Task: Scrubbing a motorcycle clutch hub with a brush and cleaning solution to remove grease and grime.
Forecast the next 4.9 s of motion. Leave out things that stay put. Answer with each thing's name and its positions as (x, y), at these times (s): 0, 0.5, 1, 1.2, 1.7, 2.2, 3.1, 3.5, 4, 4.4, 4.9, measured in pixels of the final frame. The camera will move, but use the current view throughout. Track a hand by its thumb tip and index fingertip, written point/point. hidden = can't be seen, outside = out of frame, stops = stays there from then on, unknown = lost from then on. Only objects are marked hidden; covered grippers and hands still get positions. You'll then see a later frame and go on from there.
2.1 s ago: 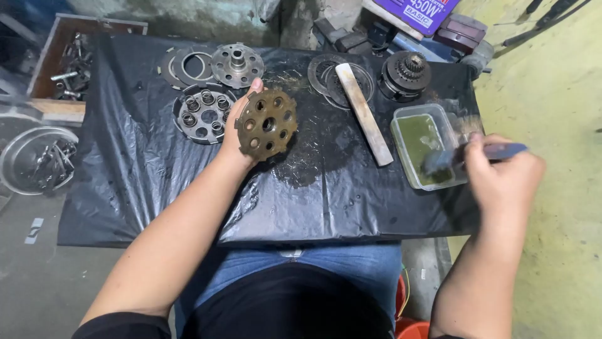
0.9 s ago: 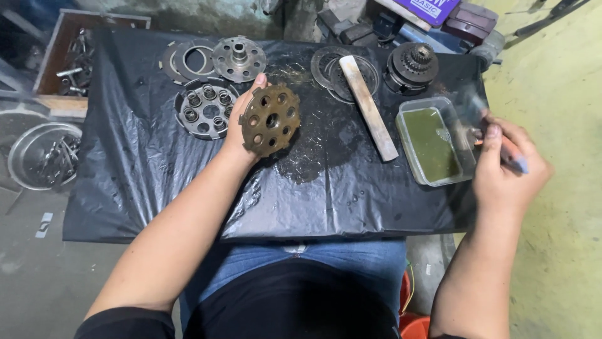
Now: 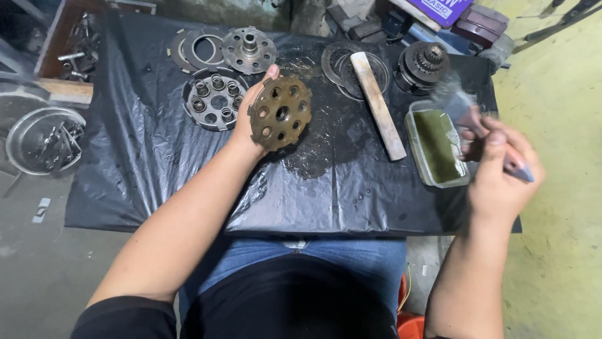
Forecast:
greasy brown clutch hub with holes: (280, 114) (292, 122) (292, 123) (291, 121) (289, 120) (285, 116) (284, 108) (283, 108) (285, 109) (285, 111) (289, 116)
worn paintbrush with blue-tipped handle: (482, 127) (334, 169) (376, 123) (374, 133) (374, 121) (354, 130) (330, 161) (354, 138) (355, 138) (362, 126) (353, 132)
left hand: (271, 68)/(282, 85) (296, 74)/(299, 105) (291, 75)/(293, 109) (290, 74)/(291, 107) (283, 71)/(286, 102) (276, 68)/(286, 100) (268, 66)/(270, 97) (268, 66)/(270, 96) (271, 67)/(273, 97) (272, 66)/(271, 97) (279, 71)/(289, 101)
right hand: (496, 134)/(489, 127) (341, 187)/(339, 175) (381, 133)/(375, 128) (382, 142)/(374, 135) (388, 122)/(379, 119) (360, 135)/(356, 131) (342, 176)/(336, 167) (371, 143)/(362, 137) (370, 145)/(360, 140) (371, 133)/(366, 129) (363, 150)/(359, 141)

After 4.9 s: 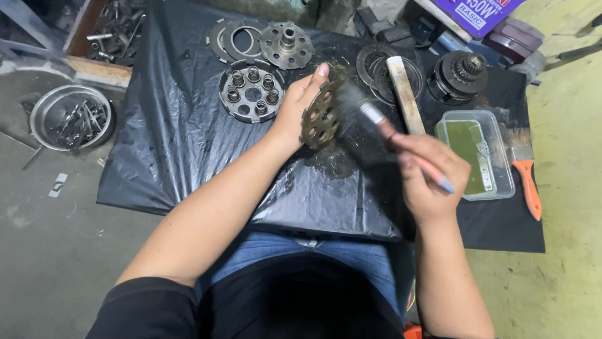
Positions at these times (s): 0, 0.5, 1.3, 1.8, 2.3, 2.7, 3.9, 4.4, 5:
greasy brown clutch hub with holes: (324, 114) (325, 118) (323, 114) (316, 104) (310, 100) stops
worn paintbrush with blue-tipped handle: (392, 135) (384, 142) (399, 122) (396, 97) (373, 127) (376, 123) (390, 107) (384, 113) (386, 116)
left hand: (320, 68)/(326, 99) (321, 69)/(327, 99) (319, 65)/(322, 97) (308, 60)/(314, 87) (301, 55)/(305, 85) (294, 59)/(305, 75) (296, 53)/(302, 82) stops
right hand: (401, 154)/(396, 144) (391, 155)/(384, 145) (416, 126)/(402, 124) (410, 99)/(395, 96) (397, 123)/(381, 121) (390, 123)/(372, 121) (404, 102)/(385, 103) (397, 107)/(380, 109) (402, 108)/(383, 112)

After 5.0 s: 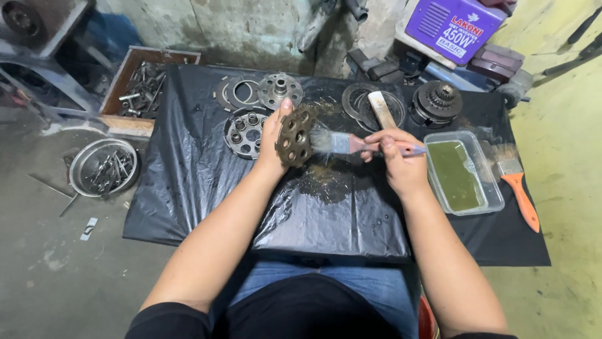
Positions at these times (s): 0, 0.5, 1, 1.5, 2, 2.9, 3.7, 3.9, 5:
worn paintbrush with blue-tipped handle: (365, 145) (367, 139) (365, 142) (368, 139) (368, 142) (361, 147) (355, 160) (362, 142) (367, 144)
left hand: (286, 101)/(292, 122) (285, 97)/(292, 118) (286, 98)/(296, 116) (289, 98)/(299, 116) (291, 103)/(299, 119) (293, 103)/(301, 117) (290, 100)/(299, 118) (288, 100)/(299, 118) (307, 112)/(302, 112)
right hand: (377, 137)/(363, 142) (377, 134)/(362, 137) (375, 137)/(360, 140) (380, 133)/(365, 138) (380, 134)/(365, 139) (369, 141)/(356, 143) (363, 153)/(350, 151) (368, 138)/(356, 139) (384, 134)/(365, 137)

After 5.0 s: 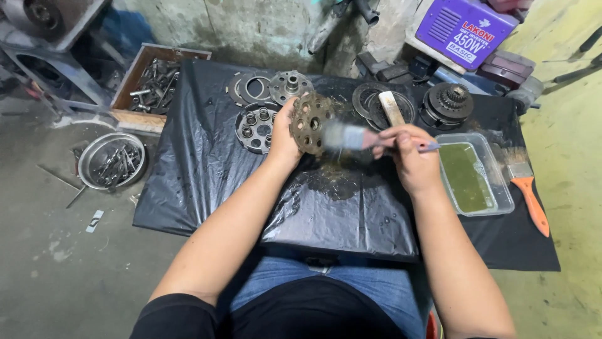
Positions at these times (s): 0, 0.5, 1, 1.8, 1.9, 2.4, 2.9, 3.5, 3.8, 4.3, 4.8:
greasy brown clutch hub with holes: (311, 123) (314, 127) (316, 127) (323, 130) (322, 131) (323, 131) (323, 130) (323, 137) (321, 132) (315, 126) (314, 130)
worn paintbrush with blue-tipped handle: (377, 140) (378, 141) (377, 146) (383, 135) (374, 141) (362, 149) (366, 150) (369, 140) (365, 148) (372, 147) (386, 125)
left hand: (318, 107)/(313, 108) (321, 111)/(311, 116) (320, 104)/(313, 117) (319, 104)/(316, 121) (320, 103)/(316, 121) (321, 104)/(317, 123) (325, 106)/(319, 126) (324, 105)/(318, 124) (322, 103)/(317, 124) (314, 104)/(305, 118) (314, 97)/(312, 119)
right hand: (395, 130)/(376, 134) (403, 130)/(382, 137) (394, 132)/(380, 142) (404, 127)/(385, 133) (386, 132)/(373, 139) (370, 146)/(360, 147) (385, 144)/(372, 147) (392, 137)/(372, 134) (384, 137)/(368, 142) (396, 133)/(378, 140) (413, 120)/(392, 121)

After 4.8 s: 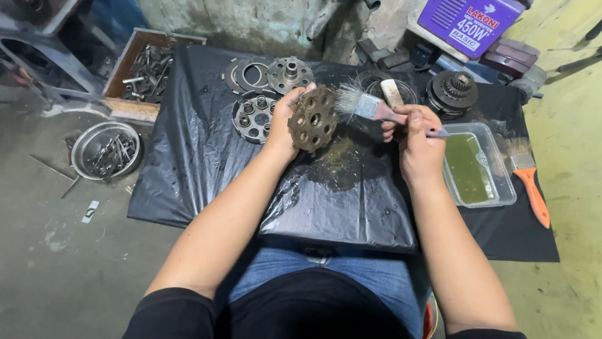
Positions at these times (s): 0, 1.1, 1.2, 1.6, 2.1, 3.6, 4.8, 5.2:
greasy brown clutch hub with holes: (313, 119) (320, 126) (318, 130) (319, 124) (317, 123) (313, 114) (322, 124) (332, 135)
worn paintbrush with blue-tipped handle: (388, 114) (391, 118) (381, 127) (391, 114) (384, 123) (365, 123) (395, 113) (412, 104)
left hand: (314, 84)/(312, 107) (323, 90)/(314, 114) (323, 90)/(315, 114) (320, 89)/(311, 113) (317, 88)/(311, 112) (318, 99)/(317, 92) (326, 96)/(316, 107) (347, 118)/(327, 117)
right hand: (416, 108)/(394, 110) (428, 115)/(403, 114) (411, 121)/(389, 121) (423, 112)/(400, 111) (414, 119)/(391, 121) (381, 129)/(373, 123) (423, 112)/(403, 111) (441, 106)/(421, 103)

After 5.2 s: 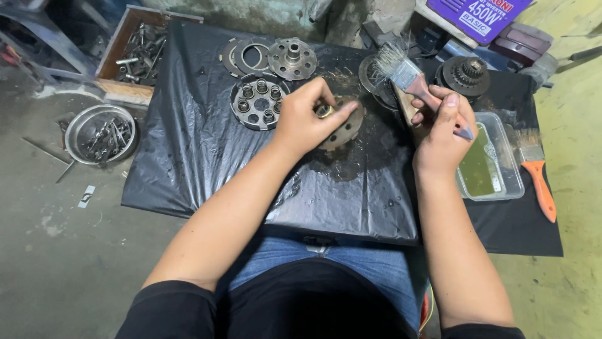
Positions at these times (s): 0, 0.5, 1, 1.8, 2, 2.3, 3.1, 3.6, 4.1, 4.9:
greasy brown clutch hub with holes: (337, 122) (340, 128) (341, 129) (335, 118) (329, 114) (319, 103) (315, 105) (313, 106) (315, 107) (315, 111)
worn paintbrush with blue-tipped handle: (422, 91) (424, 79) (404, 89) (406, 93) (408, 95) (416, 88) (523, 148) (498, 166) (486, 171) (486, 171)
paintbrush with bright orange handle: (536, 169) (536, 169) (536, 169) (536, 169) (536, 169) (536, 169) (536, 169) (536, 169) (536, 169) (555, 160)
left hand: (353, 105)/(332, 103) (358, 114)/(335, 114) (357, 111)/(337, 116) (341, 93)/(328, 103) (327, 80)/(319, 95) (317, 81)/(313, 86) (314, 84)/(315, 89) (317, 81)/(319, 86) (316, 83)/(319, 88) (322, 84)/(327, 91)
right hand: (454, 94)/(432, 90) (435, 95)/(429, 83) (409, 100)/(401, 92) (406, 101)/(409, 90) (408, 102)/(409, 93) (410, 102)/(417, 87) (536, 150)/(537, 153) (512, 179)/(517, 167) (542, 158)/(550, 144) (556, 184)/(564, 181)

